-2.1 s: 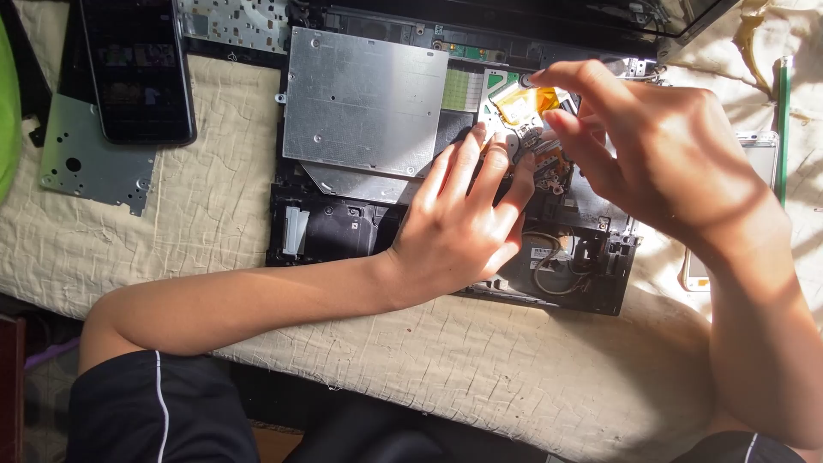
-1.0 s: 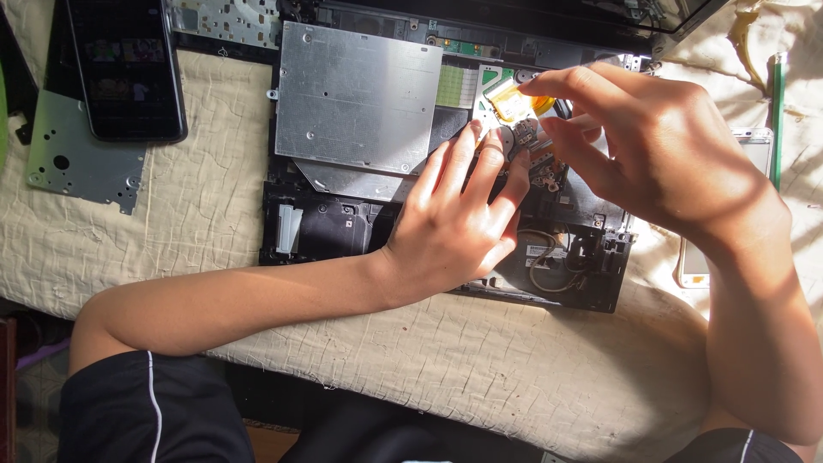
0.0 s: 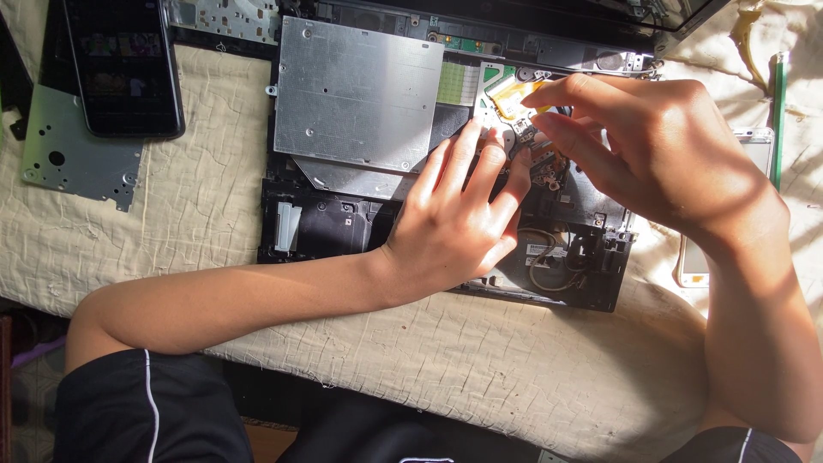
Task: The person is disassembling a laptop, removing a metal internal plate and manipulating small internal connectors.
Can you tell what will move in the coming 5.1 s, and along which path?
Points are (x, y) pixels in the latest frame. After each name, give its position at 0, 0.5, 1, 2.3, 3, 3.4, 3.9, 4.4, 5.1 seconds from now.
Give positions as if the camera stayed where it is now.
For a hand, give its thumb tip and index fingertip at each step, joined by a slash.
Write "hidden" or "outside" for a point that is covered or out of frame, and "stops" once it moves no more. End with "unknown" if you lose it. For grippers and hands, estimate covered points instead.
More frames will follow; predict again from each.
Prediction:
white precision screwdriver: (575, 130) (573, 133) (571, 134) (563, 132) (566, 132) (570, 130) (582, 112) (564, 120) (571, 110)
left hand: (512, 227)/(524, 156) (512, 216)/(524, 155) (509, 223)/(526, 154) (510, 221)/(522, 159) (510, 221)/(522, 155) (502, 219)/(520, 154) (505, 214)/(521, 156) (512, 229)/(523, 156) (503, 200)/(507, 171)
right hand: (545, 127)/(536, 107) (542, 136)/(531, 106) (550, 134)/(531, 105) (553, 145)/(520, 106) (547, 145)/(531, 104) (543, 124)/(536, 70) (543, 106)/(546, 57) (529, 119)/(527, 85) (534, 111)/(548, 76)

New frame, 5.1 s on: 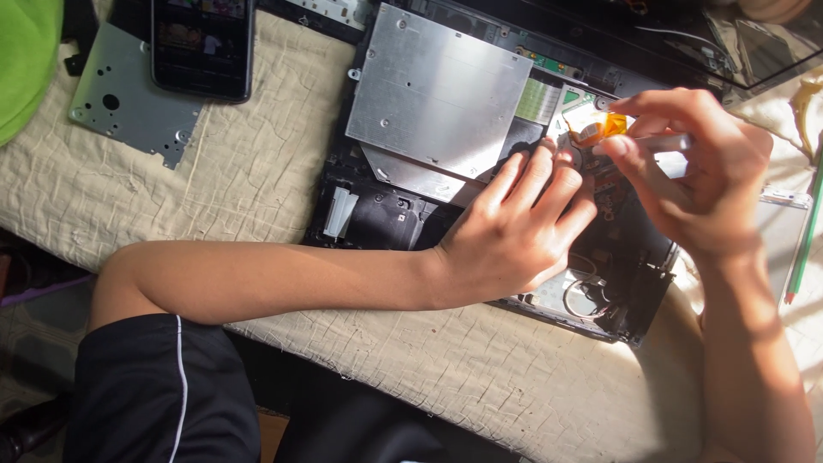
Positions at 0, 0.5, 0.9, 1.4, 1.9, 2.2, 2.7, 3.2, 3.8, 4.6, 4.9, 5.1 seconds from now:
left hand: (558, 221)/(572, 194) (569, 226)/(578, 193) (570, 222)/(574, 196) (571, 241)/(572, 202) (571, 234)/(573, 200) (572, 236)/(574, 200) (566, 223)/(572, 200) stops
right hand: (607, 140)/(630, 110) (643, 154)/(649, 129) (639, 145)/(643, 140) (628, 143)/(633, 138) (631, 140)/(635, 140) (631, 141)/(636, 137) (629, 141)/(634, 139) (629, 140)/(632, 142) (620, 132)/(622, 139) (629, 130)/(626, 143) stops

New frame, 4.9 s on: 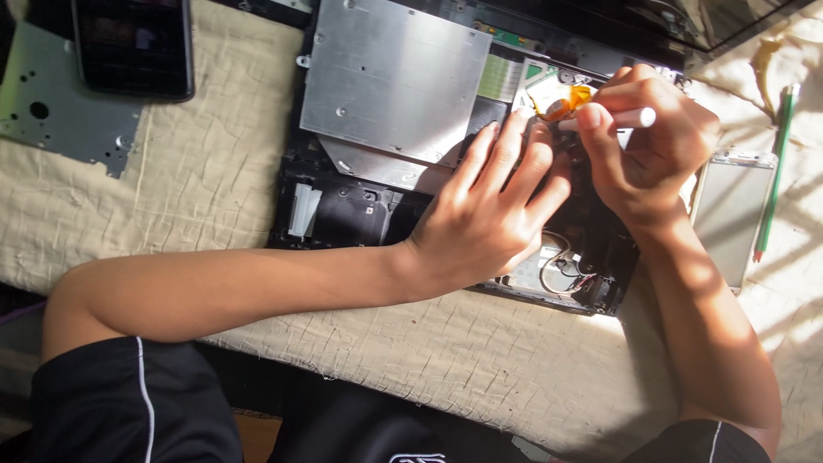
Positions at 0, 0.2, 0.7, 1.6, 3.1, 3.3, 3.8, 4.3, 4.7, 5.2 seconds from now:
left hand: (532, 192)/(552, 160) (535, 197)/(553, 164) (539, 198)/(555, 163) (539, 196)/(557, 163) (532, 195)/(555, 158) (539, 195)/(558, 152) (532, 198)/(554, 159) (531, 189)/(559, 153) (532, 218)/(564, 153) (530, 211)/(562, 153)
right hand: (591, 103)/(593, 116) (594, 101)/(596, 110) (593, 97)/(594, 110) (593, 92)/(597, 118) (581, 96)/(599, 119) (587, 92)/(603, 126) (572, 95)/(586, 127) (570, 108)/(614, 89) (600, 104)/(630, 111) (601, 107)/(634, 111)

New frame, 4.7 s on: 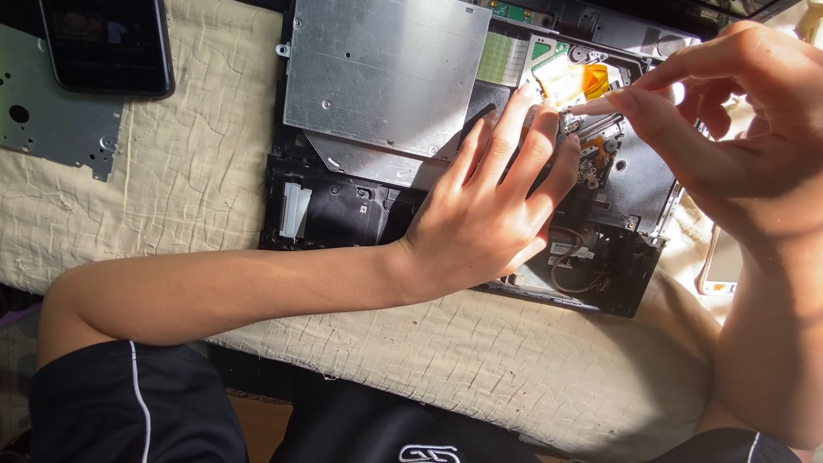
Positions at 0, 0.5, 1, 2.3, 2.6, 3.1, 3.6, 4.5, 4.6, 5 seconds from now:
white precision screwdriver: (624, 103) (625, 102) (631, 105) (630, 112) (629, 113) (627, 118) (632, 118) stops
left hand: (535, 210)/(570, 141) (533, 203)/(567, 141) (537, 191)/(568, 139) (541, 192)/(565, 141) (542, 192)/(565, 141) (536, 192)/(562, 141) (541, 190)/(555, 138) (542, 186)/(545, 134) (537, 183)/(541, 136) (538, 178)/(541, 148)
right hand: (611, 83)/(646, 90) (613, 86)/(650, 90) (634, 88)/(663, 90) (639, 98)/(668, 95) (638, 97)/(666, 96) (632, 105)/(655, 96) (601, 113)/(617, 114) (607, 114)/(620, 113) (609, 113)/(619, 112) (610, 107)/(626, 112)

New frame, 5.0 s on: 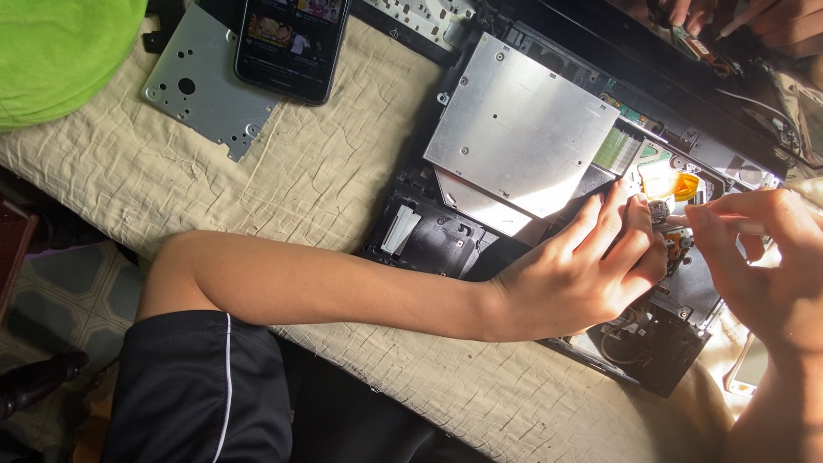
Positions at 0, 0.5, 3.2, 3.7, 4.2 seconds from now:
white precision screwdriver: (716, 224) (721, 224) hidden (793, 252) (789, 252)
left hand: (643, 258)/(648, 233) (643, 335)/(616, 336) unknown

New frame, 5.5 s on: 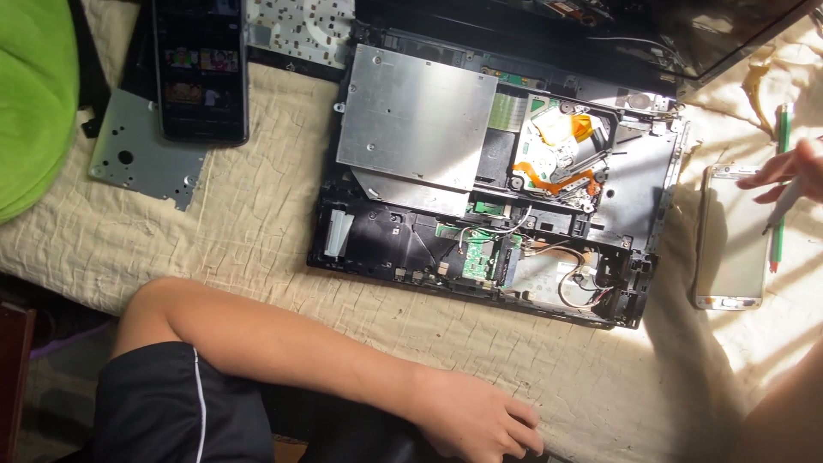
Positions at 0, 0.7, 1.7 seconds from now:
white precision screwdriver: (787, 201) (812, 197) (780, 187)
green pencil: (781, 188) (781, 188) (740, 180)
right hand: (796, 149)/(765, 180) (747, 207)/(758, 189) (707, 202)/(749, 207)

